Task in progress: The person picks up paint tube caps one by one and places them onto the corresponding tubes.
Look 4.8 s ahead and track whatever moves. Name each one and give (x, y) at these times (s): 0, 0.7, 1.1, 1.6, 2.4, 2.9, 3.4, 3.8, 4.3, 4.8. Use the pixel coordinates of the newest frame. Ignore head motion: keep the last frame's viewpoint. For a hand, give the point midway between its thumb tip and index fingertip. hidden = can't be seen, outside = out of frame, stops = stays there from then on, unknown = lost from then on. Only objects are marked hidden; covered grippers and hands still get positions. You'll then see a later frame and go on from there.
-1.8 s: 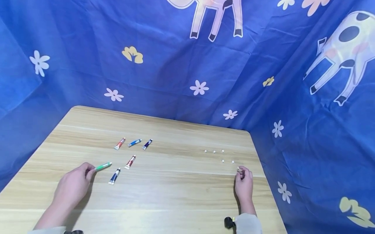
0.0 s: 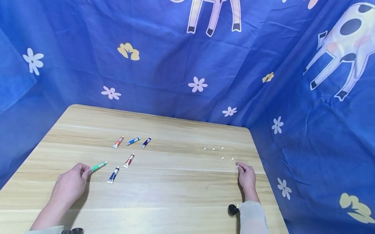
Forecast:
green paint tube: (98, 167) (100, 168) (100, 163) (100, 160) (106, 163) (110, 161) (112, 161) (114, 162) (116, 161) (123, 157)
small white tube cap: (237, 166) (244, 166) (246, 168) hidden hidden (257, 174) (252, 171) (249, 166) (244, 163) (236, 160)
left hand: (77, 170) (79, 171) (83, 169) (82, 167) (87, 167) (92, 165) (94, 165) (97, 165) (99, 164) (105, 160)
right hand: (229, 165) (236, 165) (239, 166) (248, 166) (252, 169) (251, 173) (247, 170) (243, 166) (236, 162) (229, 160)

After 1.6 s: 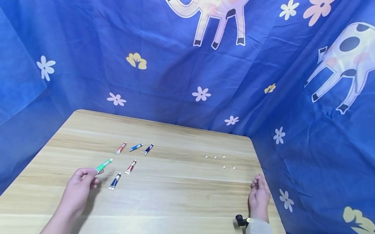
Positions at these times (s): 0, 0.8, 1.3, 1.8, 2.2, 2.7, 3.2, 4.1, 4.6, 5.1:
green paint tube: (104, 166) (109, 168) (113, 167) (115, 167) (118, 168) (119, 167) (126, 163) (134, 163) (137, 165) (142, 168)
small white tube cap: hidden hidden (260, 183) (254, 180) (251, 175) (247, 172) (239, 169) (225, 167) (219, 166) (212, 167)
left hand: (85, 172) (90, 172) (95, 170) (97, 171) (100, 170) (102, 169) (109, 166) (117, 165) (121, 167) (125, 169)
right hand: (250, 175) (254, 179) (253, 183) (249, 180) (245, 175) (238, 171) (231, 168) (216, 166) (210, 166) (202, 167)

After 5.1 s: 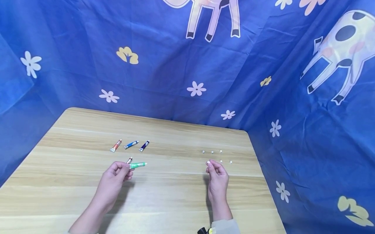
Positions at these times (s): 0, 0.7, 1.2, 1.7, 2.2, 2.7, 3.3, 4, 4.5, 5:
green paint tube: (138, 166) (142, 168) (147, 168) (149, 168) (151, 169) (154, 171) (158, 172) (163, 175) stops
small white tube cap: (209, 162) (200, 164) (197, 165) (193, 166) (190, 168) (186, 170) (179, 172) (173, 174) stops
left hand: (120, 168) (125, 170) (129, 170) (130, 170) (133, 172) (135, 172) (140, 173) (145, 176) stops
right hand: (199, 163) (190, 164) (186, 165) (183, 167) (179, 168) (175, 170) (169, 172) (163, 175) stops

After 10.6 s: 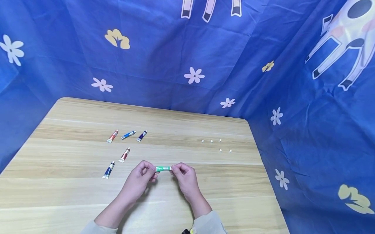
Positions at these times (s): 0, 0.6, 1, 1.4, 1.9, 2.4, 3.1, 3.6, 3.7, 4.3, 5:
green paint tube: (163, 169) (163, 170) (164, 170) (166, 171) (166, 172) (168, 172) (167, 174) (165, 172) (165, 172) (166, 167) (166, 161)
left hand: (145, 170) (145, 171) (146, 172) (148, 174) (148, 175) (152, 174) (153, 176) (152, 174) (152, 174) (152, 169) (151, 162)
right hand: (161, 169) (160, 170) (161, 171) (163, 172) (164, 174) (165, 173) (165, 175) (163, 174) (163, 173) (164, 170) (174, 164)

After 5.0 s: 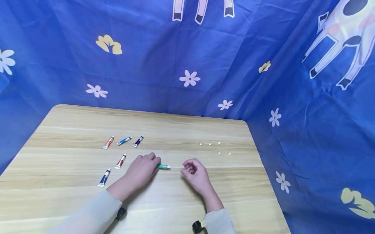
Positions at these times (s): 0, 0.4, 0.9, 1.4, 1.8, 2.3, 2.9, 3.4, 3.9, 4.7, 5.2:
green paint tube: (163, 167) (164, 164) (164, 157) (163, 153) (163, 153) (163, 152) (163, 149) (163, 147) (163, 145) (165, 142) (165, 142)
small white tube cap: (169, 167) (170, 164) (170, 157) (169, 153) (170, 152) (169, 151) (169, 149) (170, 147) (170, 145) (172, 141) (172, 141)
left hand: (148, 168) (149, 165) (149, 157) (149, 155) (149, 154) (149, 152) (149, 150) (150, 149) (150, 146) (152, 142) (151, 142)
right hand: (172, 169) (185, 163) (199, 157) (213, 153) (218, 154) stops

